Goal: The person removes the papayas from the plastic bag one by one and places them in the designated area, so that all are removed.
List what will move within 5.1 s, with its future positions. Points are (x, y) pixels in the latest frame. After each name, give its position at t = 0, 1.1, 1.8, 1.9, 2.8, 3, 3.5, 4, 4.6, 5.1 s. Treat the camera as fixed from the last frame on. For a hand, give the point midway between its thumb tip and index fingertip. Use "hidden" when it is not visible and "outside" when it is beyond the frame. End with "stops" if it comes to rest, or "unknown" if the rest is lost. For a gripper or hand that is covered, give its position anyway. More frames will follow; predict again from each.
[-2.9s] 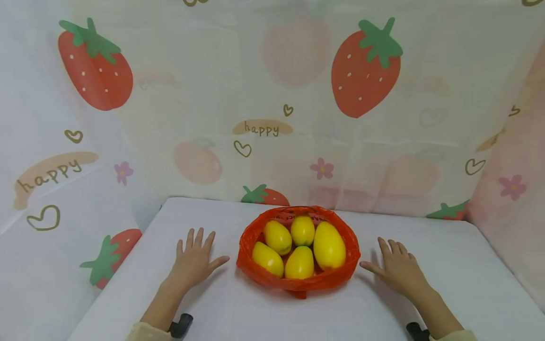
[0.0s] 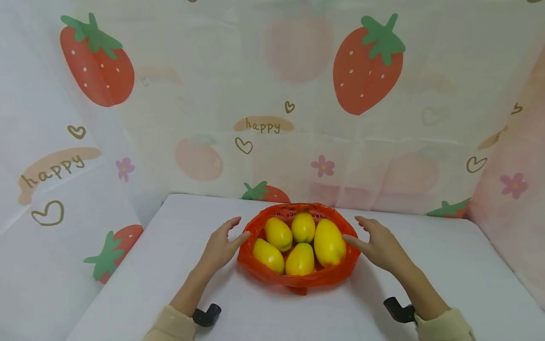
large yellow papaya: (330, 243) (330, 243) (328, 243) (328, 243) (327, 243) (328, 240) (327, 237) (329, 232) (333, 228) (341, 222)
right hand: (341, 223) (322, 226) (318, 236) (318, 236) (319, 235) (319, 232) (319, 226) (321, 222) (325, 219) (333, 214)

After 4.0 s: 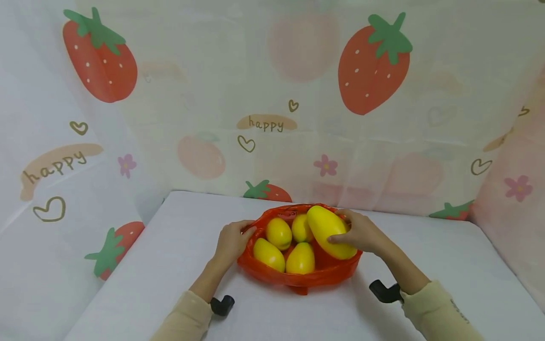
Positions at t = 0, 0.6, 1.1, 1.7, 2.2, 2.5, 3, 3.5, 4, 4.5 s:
large yellow papaya: (331, 232) (335, 229) (343, 223) (355, 216) (366, 213) (371, 212) (377, 215) (383, 221) (386, 224) (386, 225)
right hand: (323, 222) (328, 219) (335, 214) (346, 209) (356, 205) (359, 205) (364, 208) (369, 214) (373, 216) (373, 216)

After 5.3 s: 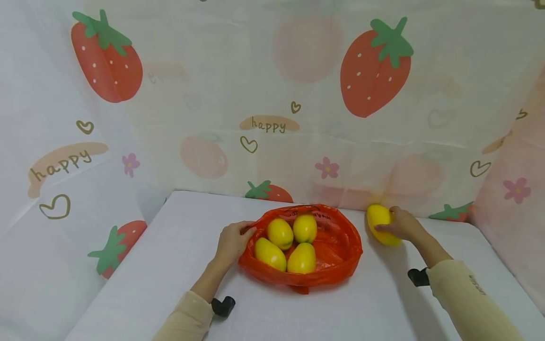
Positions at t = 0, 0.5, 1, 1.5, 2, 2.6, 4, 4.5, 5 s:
right hand: (373, 217) (372, 210) (361, 208) (352, 209) (342, 212) (328, 219) (300, 239) (296, 246) (293, 247)

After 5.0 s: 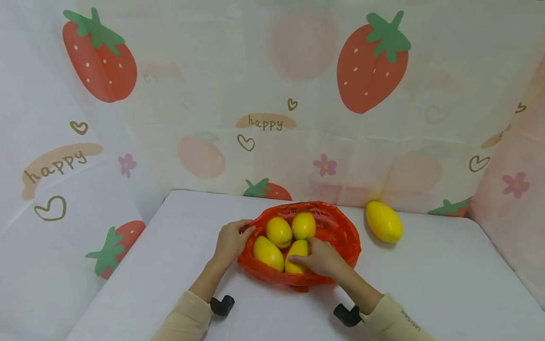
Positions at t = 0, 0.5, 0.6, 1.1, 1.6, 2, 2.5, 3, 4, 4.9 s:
small green-tipped yellow papaya: (298, 258) (298, 259) (298, 260) (299, 258) (300, 254) (300, 250) (308, 245) (315, 238) (328, 229) (343, 220)
right hand: (292, 246) (292, 245) (292, 246) (293, 246) (294, 242) (295, 238) (302, 233) (308, 229) (322, 220) (334, 212)

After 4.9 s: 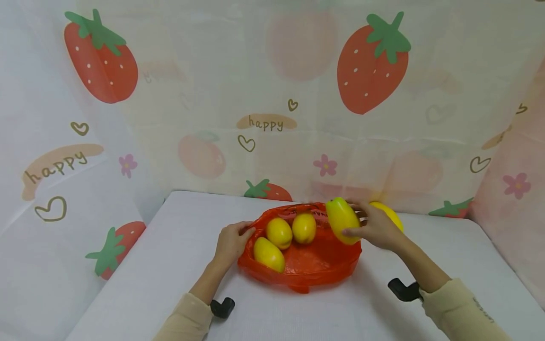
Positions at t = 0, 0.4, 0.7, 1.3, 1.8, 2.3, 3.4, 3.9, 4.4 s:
small green-tipped yellow papaya: (343, 221) (351, 216) (360, 212) (372, 204) (383, 202) (396, 204) (417, 218) (416, 224) (416, 228)
right hand: (335, 213) (341, 207) (349, 205) (360, 197) (370, 195) (382, 196) (404, 210) (402, 215) (402, 218)

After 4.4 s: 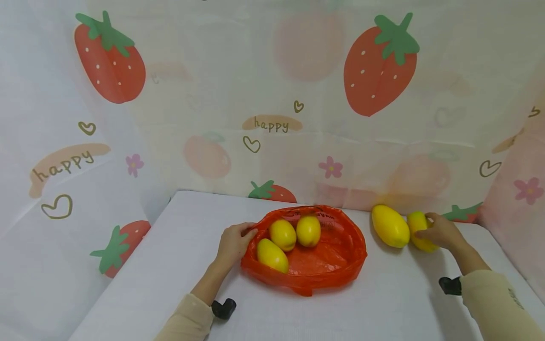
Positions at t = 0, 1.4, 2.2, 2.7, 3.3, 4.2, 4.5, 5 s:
right hand: (408, 222) (407, 205) (369, 199) (347, 200) (327, 206) (308, 216) (306, 217) (303, 217)

